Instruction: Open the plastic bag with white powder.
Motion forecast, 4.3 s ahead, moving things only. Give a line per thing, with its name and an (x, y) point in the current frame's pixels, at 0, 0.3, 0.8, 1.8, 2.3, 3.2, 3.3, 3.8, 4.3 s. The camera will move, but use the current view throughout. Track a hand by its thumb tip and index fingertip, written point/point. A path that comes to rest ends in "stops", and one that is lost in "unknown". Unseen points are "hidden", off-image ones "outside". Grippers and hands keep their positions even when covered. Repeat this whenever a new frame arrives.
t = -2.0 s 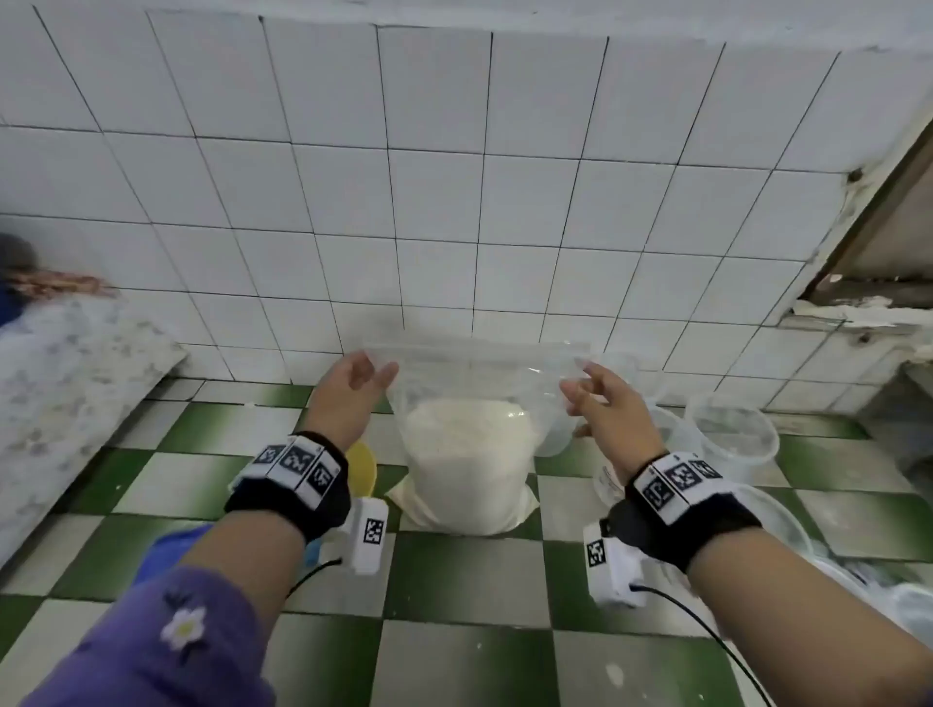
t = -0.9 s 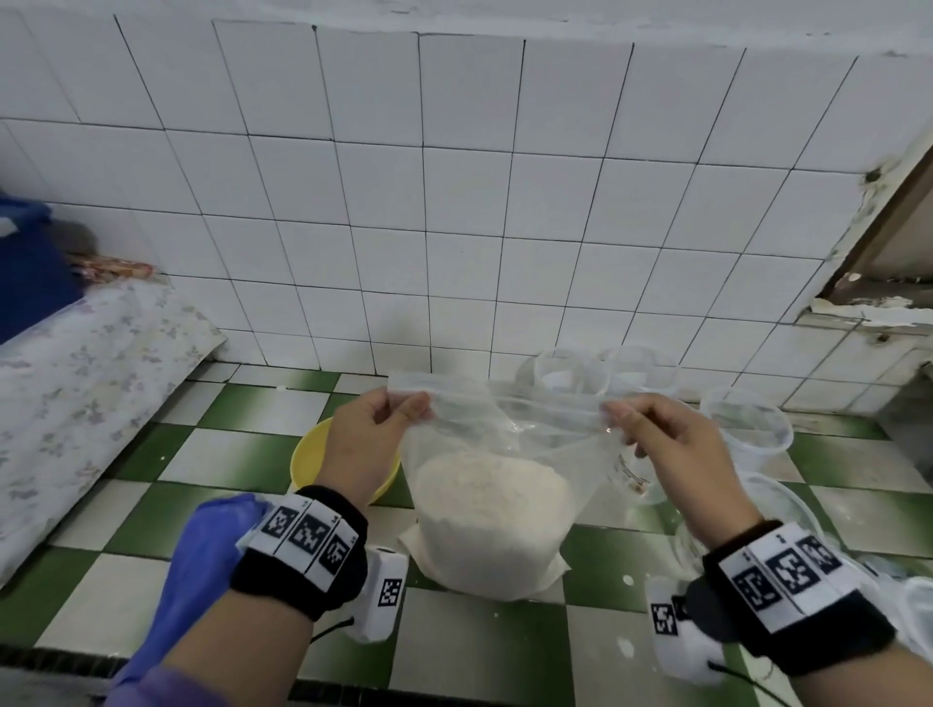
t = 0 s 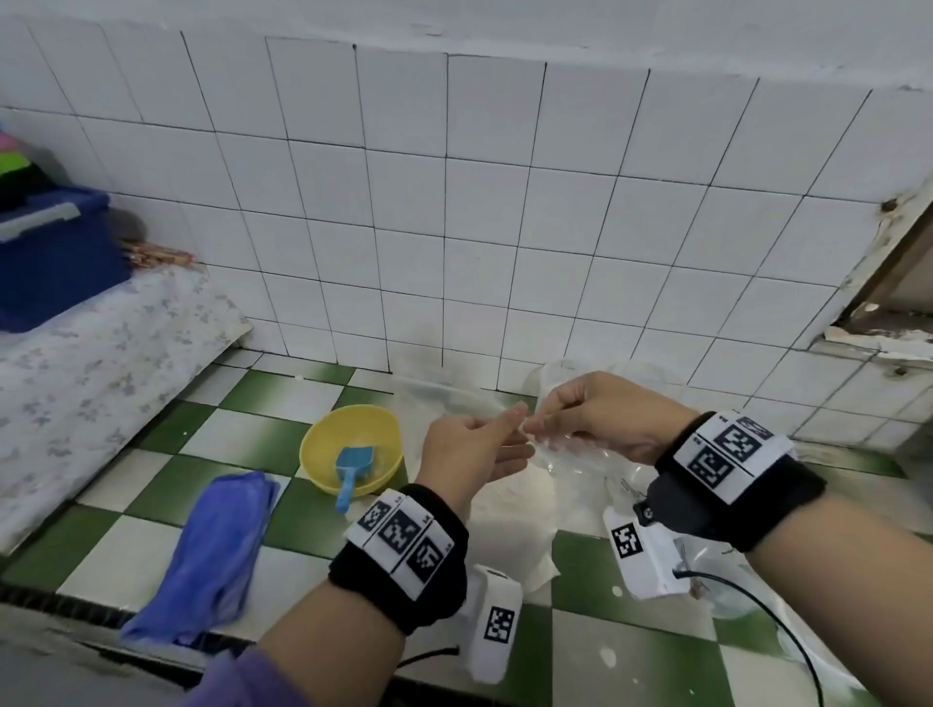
clear plastic bag of white powder: (513, 503) (515, 502) (517, 496) (514, 499) (496, 495) (491, 500) (491, 500) (487, 498) (483, 497)
left hand: (525, 411)/(520, 437) (516, 428)/(522, 436) (520, 414)/(524, 425) (503, 447)/(507, 454) (478, 397)/(453, 428) (496, 411)/(441, 406) (508, 408)/(443, 396) (424, 377)/(413, 386) (411, 382)/(424, 397)
right hand: (519, 433)/(536, 440) (540, 441)/(543, 441) (533, 428)/(551, 430) (554, 368)/(550, 378) (545, 365)/(564, 369) (608, 396)/(617, 433) (606, 394)/(617, 431) (604, 392)/(623, 426) (594, 415)/(590, 431)

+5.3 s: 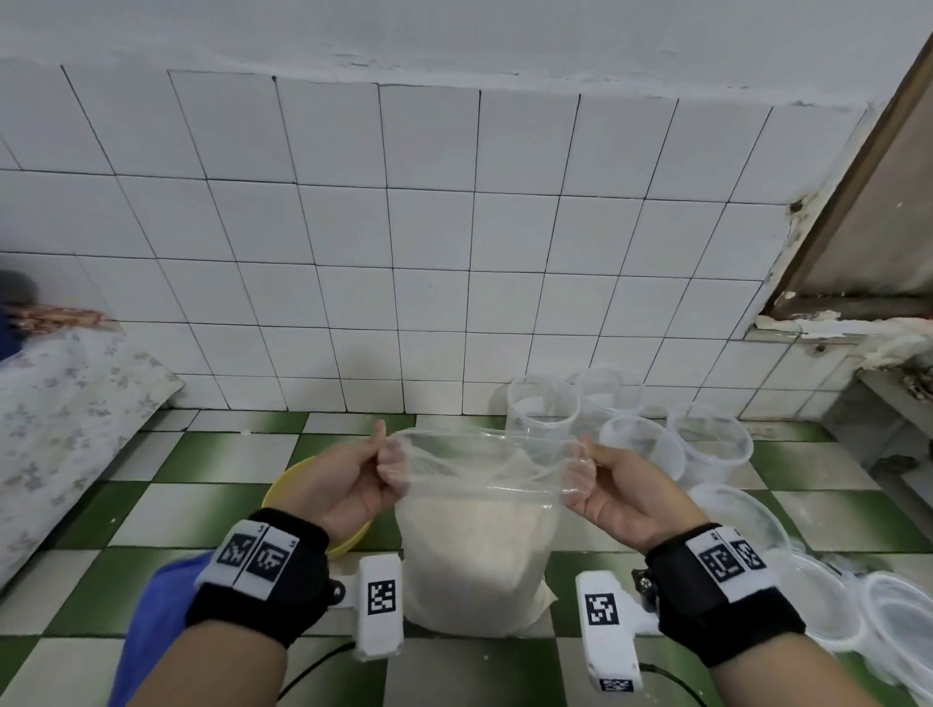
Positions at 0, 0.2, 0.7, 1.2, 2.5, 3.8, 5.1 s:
left hand: (388, 432)/(402, 446) (418, 438)/(415, 451) (412, 429)/(403, 446) (415, 441)/(410, 452) (379, 458)/(395, 459) (408, 442)/(416, 465) (384, 498)/(396, 490)
right hand: (575, 442)/(575, 456) (556, 439)/(549, 450) (551, 436)/(563, 456) (552, 456)/(556, 470) (579, 480)/(573, 474) (540, 453)/(539, 474) (565, 523)/(565, 501)

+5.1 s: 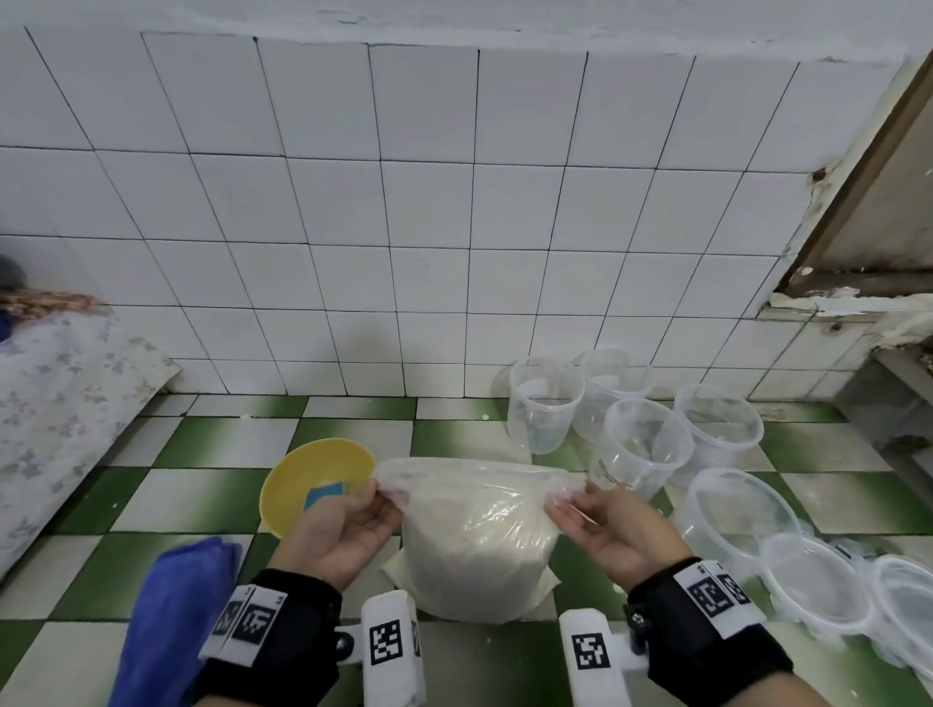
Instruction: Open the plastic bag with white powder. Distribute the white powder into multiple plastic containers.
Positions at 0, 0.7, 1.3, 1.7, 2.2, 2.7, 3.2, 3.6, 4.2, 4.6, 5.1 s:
clear plastic bag of white powder: (477, 539) (481, 535) (481, 536) (479, 538) (478, 536) (477, 536) (477, 534) (478, 512) (478, 489) stops
left hand: (383, 486)/(394, 477) (394, 470)/(420, 480) (400, 466)/(411, 468) (431, 450)/(422, 460) (422, 437)/(407, 475) (422, 520)/(410, 545) (457, 625)/(423, 546) (468, 594)/(437, 510) (468, 564)/(427, 490) (491, 572)/(470, 598) (699, 517)/(691, 487)
right hand: (569, 509)/(569, 487) (570, 506)/(550, 474) (557, 465)/(544, 477) (517, 461)/(537, 478) (540, 425)/(557, 448) (557, 522)/(568, 562) (523, 640)/(551, 533) (499, 588)/(513, 520) (506, 561)/(520, 488) (696, 523)/(695, 513) (792, 547)/(778, 515)

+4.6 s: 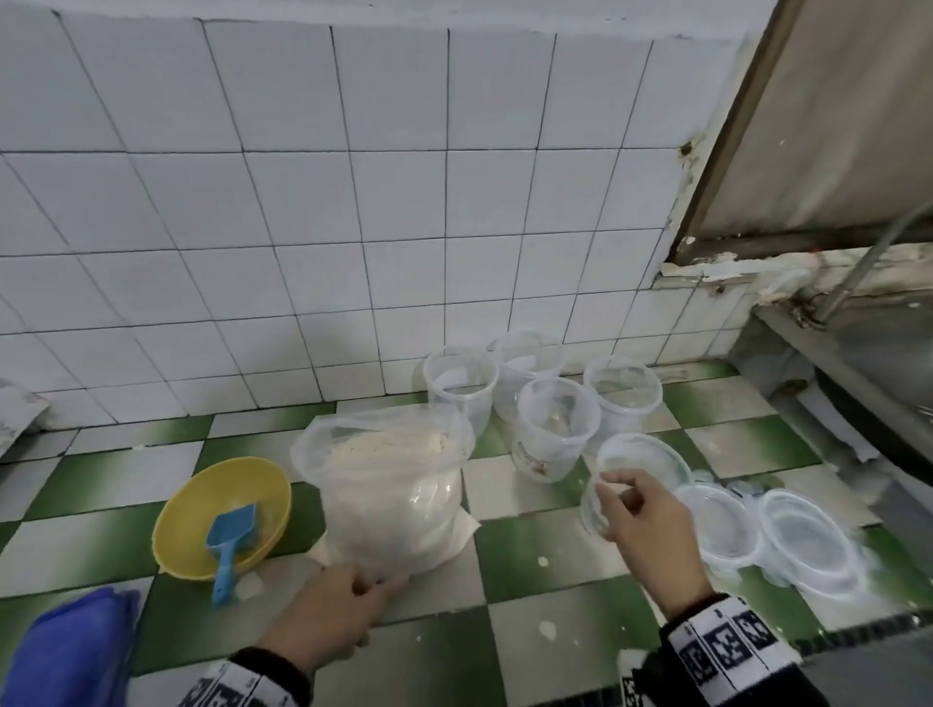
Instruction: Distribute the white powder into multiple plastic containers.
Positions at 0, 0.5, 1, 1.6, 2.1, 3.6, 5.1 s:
clear round plastic container: (634, 478) (638, 493) (481, 585) (351, 617) stops
small blue plastic scoop: (229, 539) (229, 539) (229, 539) (229, 539) (242, 543) (428, 431) (424, 439)
left hand: (406, 574)/(386, 604) (605, 485)/(599, 457) (439, 571)/(432, 541) (284, 598)/(298, 594) (219, 574)/(244, 588) (325, 431)/(320, 463) (321, 462)/(311, 449)
right hand: (600, 492)/(600, 482) (689, 498)/(677, 471) (527, 564)/(511, 546) (402, 590)/(389, 572) (355, 526)/(353, 530) (456, 410)/(442, 415) (443, 433)/(451, 443)

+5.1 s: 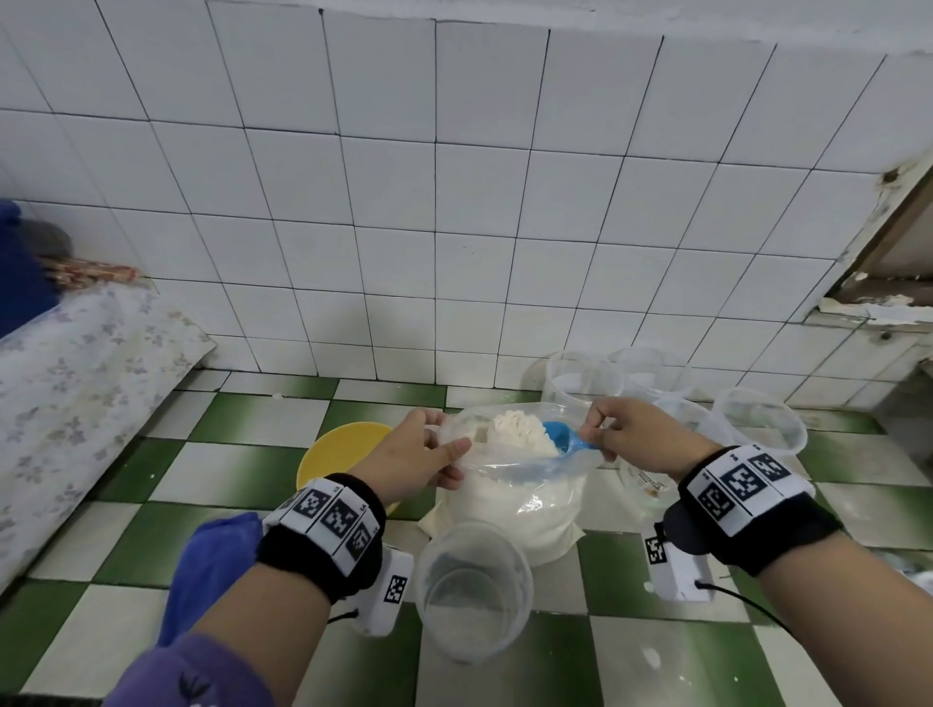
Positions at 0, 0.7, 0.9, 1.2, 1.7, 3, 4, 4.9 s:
small blue plastic scoop: (554, 437) (556, 418) (555, 421) (521, 543) (490, 561) (583, 424) (548, 440) (567, 415)
left hand: (467, 440)/(453, 426) (447, 420)/(450, 426) (445, 417)/(448, 426) (443, 419)/(446, 426) (444, 421)/(444, 427) stops
right hand: (583, 435)/(591, 446) (596, 408)/(604, 421) (598, 408)/(607, 422) (557, 519)/(567, 529) (570, 597)/(538, 580) (665, 426)/(626, 416) (578, 446)/(569, 449) (624, 410)/(610, 414)

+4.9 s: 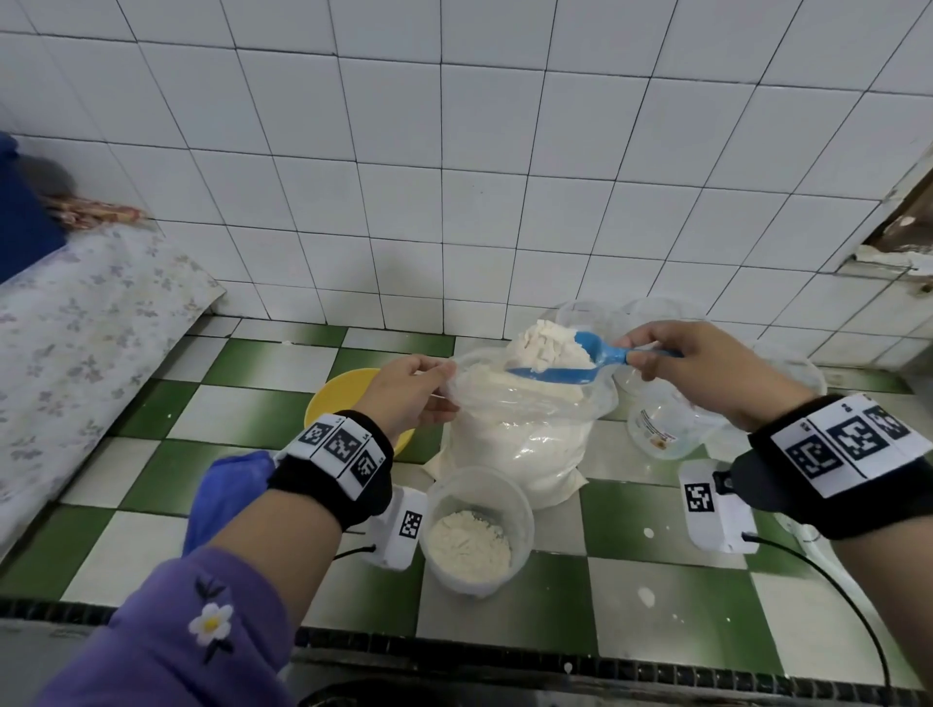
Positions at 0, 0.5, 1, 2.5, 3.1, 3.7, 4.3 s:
clear plastic bag of white powder: (520, 430) (523, 417) (522, 418) (510, 425) (515, 428) (521, 428) (520, 407)
small blue plastic scoop: (571, 359) (508, 505) (481, 520) (533, 386) (548, 381) (561, 376) (541, 447)
right hand: (632, 355)/(617, 359) (553, 494)/(536, 491) (559, 507)/(524, 507) (558, 384)/(541, 380) (588, 388)/(572, 391) (607, 375)/(593, 378) (600, 436)/(580, 437)

